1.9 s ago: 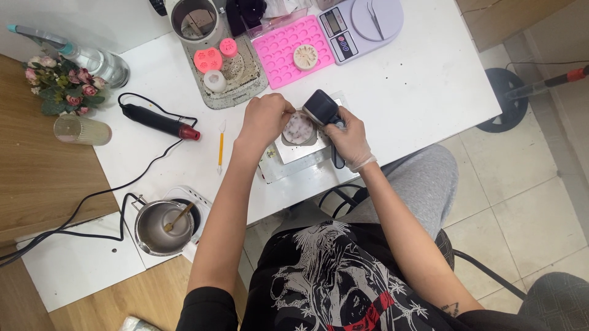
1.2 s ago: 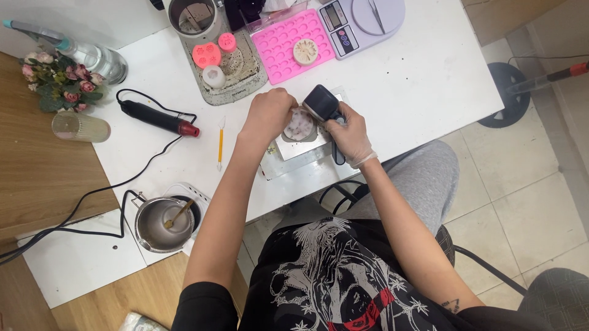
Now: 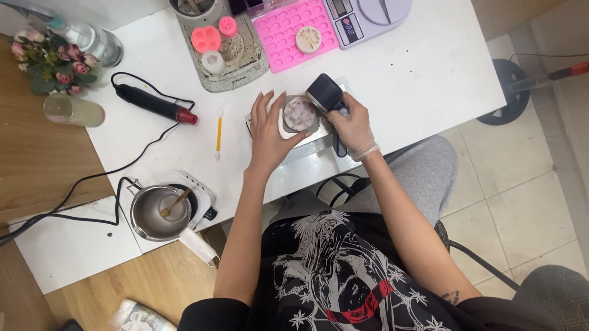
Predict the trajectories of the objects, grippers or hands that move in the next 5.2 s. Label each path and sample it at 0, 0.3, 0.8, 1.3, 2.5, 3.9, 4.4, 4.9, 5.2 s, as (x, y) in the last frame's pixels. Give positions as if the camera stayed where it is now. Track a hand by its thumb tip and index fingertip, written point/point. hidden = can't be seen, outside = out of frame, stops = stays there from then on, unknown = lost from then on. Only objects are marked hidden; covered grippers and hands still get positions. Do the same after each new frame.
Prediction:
left hand: (307, 140)/(283, 95) (309, 133)/(291, 102) (314, 133)/(289, 104) (305, 141)/(298, 96) (313, 135)/(296, 102) (313, 131)/(285, 107) (306, 139)/(290, 100) (302, 135)/(288, 106) (301, 131)/(289, 105)

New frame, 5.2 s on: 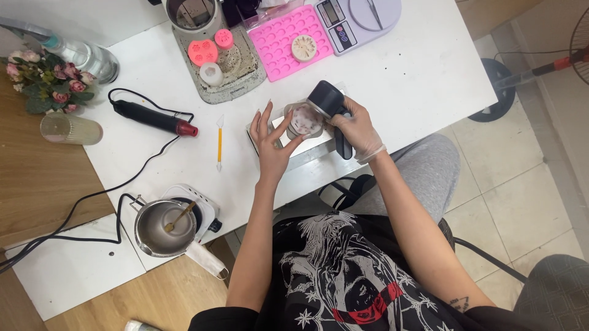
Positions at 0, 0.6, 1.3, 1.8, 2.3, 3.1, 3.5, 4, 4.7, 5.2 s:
left hand: (306, 140)/(293, 115) (306, 140)/(294, 118) (325, 137)/(292, 108) (311, 140)/(295, 106) (313, 138)/(301, 110) (324, 140)/(286, 103) (318, 137)/(296, 106) (314, 143)/(279, 114) (319, 136)/(291, 110) (311, 131)/(284, 110)

